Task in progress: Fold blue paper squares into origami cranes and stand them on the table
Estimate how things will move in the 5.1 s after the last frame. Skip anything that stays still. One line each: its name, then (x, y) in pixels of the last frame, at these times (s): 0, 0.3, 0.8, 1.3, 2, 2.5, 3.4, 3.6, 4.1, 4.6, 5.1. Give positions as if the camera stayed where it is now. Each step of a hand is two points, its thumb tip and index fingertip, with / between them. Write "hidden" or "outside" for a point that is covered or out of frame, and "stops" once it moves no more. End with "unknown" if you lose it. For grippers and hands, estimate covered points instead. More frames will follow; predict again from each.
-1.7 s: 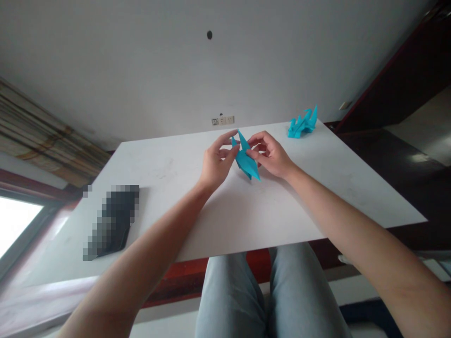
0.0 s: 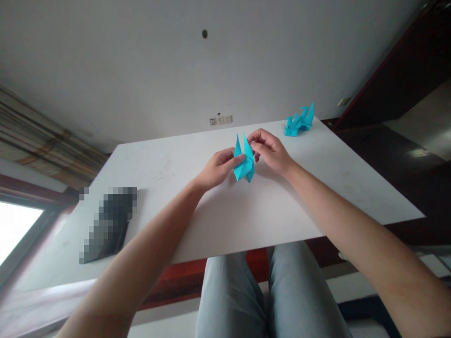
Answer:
blue origami paper crane: (245, 162) (245, 166) (244, 165) (248, 163) (240, 150) (240, 151) (242, 159) (244, 161) (244, 145) (245, 148) (238, 149)
left hand: (249, 155)/(245, 163) (251, 157)/(246, 166) (249, 155)/(243, 163) (249, 154)/(240, 162) (236, 149)/(236, 146) (238, 150)/(238, 148) (243, 148)/(237, 156) (243, 150)/(238, 156) (237, 166)/(233, 150) (244, 161)/(241, 154) (236, 156)/(237, 158)
right hand: (245, 144)/(247, 144) (247, 149)/(248, 135) (247, 149)/(251, 144) (247, 141)/(252, 132) (242, 154)/(248, 146) (243, 155)/(246, 140) (255, 131)/(254, 137) (246, 143)/(249, 144) (252, 134)/(259, 136) (250, 137)/(252, 136) (259, 131)/(265, 112)

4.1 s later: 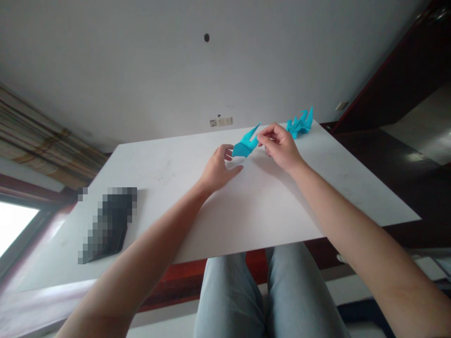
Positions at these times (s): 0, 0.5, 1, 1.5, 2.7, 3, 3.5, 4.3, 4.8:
blue origami paper crane: (245, 146) (246, 150) (239, 151) (247, 151) (262, 131) (260, 130) (241, 146) (242, 151) (246, 150)
left hand: (238, 167)/(234, 151) (245, 162)/(241, 156) (236, 158)/(237, 160) (243, 164)/(238, 158) (240, 166)/(240, 169) (237, 165)/(238, 166) (236, 161)/(229, 141) (236, 148)/(233, 147) (236, 141)/(235, 147)
right hand: (254, 136)/(260, 138) (251, 140)/(253, 138) (260, 134)/(266, 115) (247, 146)/(253, 148) (262, 149)/(261, 130) (260, 144)/(259, 136) (248, 149)/(252, 148) (244, 160)/(248, 138) (242, 160)/(245, 154)

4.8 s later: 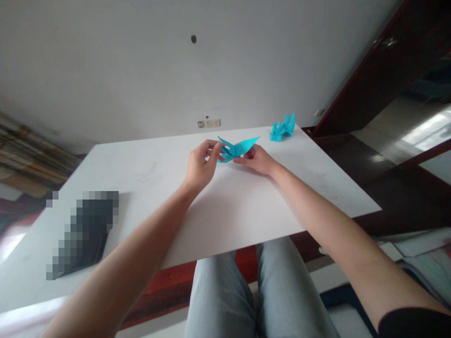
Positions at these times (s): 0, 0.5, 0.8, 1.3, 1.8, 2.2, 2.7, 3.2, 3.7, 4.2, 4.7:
blue origami paper crane: (235, 151) (235, 149) (235, 150) (237, 149) (234, 151) (233, 155) (228, 157) (224, 152) (224, 148) (222, 148) (222, 155)
left hand: (224, 142)/(224, 148) (224, 151)/(218, 150) (219, 150)/(215, 147) (211, 147)/(209, 141) (231, 166)/(226, 154) (223, 156)/(215, 140) (238, 165)/(228, 153) (224, 151)/(219, 142) (235, 152)/(224, 149) (234, 151)/(225, 151) (230, 152)/(225, 151)
right hand: (230, 161)/(233, 155) (233, 161)/(235, 146) (233, 163)/(238, 149) (233, 161)/(241, 151) (233, 160)/(241, 156) (230, 166)/(236, 159) (227, 171)/(229, 161) (227, 167)/(229, 157) (228, 162)/(228, 154) (229, 160)/(228, 153) (230, 158)/(231, 156)

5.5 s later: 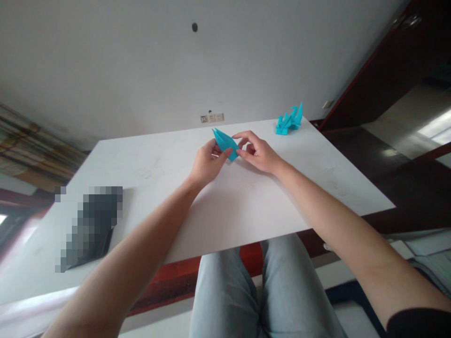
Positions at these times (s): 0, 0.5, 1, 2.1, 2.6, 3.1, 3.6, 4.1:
blue origami paper crane: (227, 146) (227, 146) (229, 148) (232, 146) (224, 145) (236, 149) stops
left hand: (230, 150)/(228, 150) (231, 151)/(226, 153) (233, 152)/(228, 157) (231, 147)/(228, 152) (218, 136)/(214, 142) (231, 153)/(226, 150) (238, 159)/(234, 151) (234, 153)/(230, 143)
right hand: (236, 153)/(232, 139) (236, 156)/(227, 139) (236, 158)/(228, 138) (236, 152)/(238, 148) (242, 149)/(234, 153) (231, 164)/(232, 153) (235, 152)/(240, 157) (241, 143)/(244, 157)

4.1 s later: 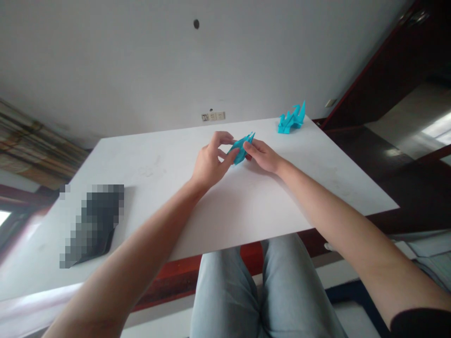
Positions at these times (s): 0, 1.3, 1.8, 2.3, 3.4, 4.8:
blue origami paper crane: (240, 148) (240, 152) (240, 149) (239, 149) (245, 148) (248, 142)
left hand: (235, 151)/(232, 142) (237, 151)/(232, 149) (241, 155)/(237, 150) (236, 153)/(233, 152) (235, 151)/(237, 148) (246, 146)/(232, 149)
right hand: (243, 141)/(245, 156) (236, 145)/(241, 138) (236, 147)/(233, 147) (236, 148)/(232, 152) (235, 154)/(230, 147) (233, 156)/(237, 152)

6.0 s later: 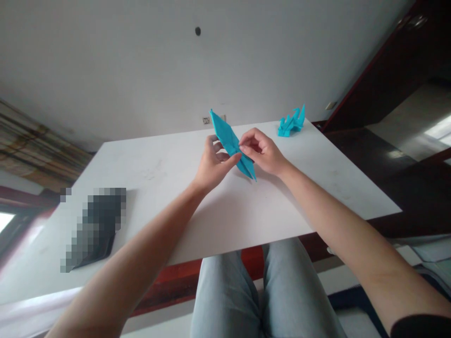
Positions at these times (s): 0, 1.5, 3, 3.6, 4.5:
left hand: (241, 151)/(224, 141) (239, 156)/(230, 160) (238, 148)/(220, 150) (229, 140)/(218, 136) (229, 145)/(226, 143)
right hand: (238, 149)/(239, 145) (236, 148)/(247, 147) (237, 151)/(240, 144) (236, 151)/(241, 147) (242, 141)/(241, 134)

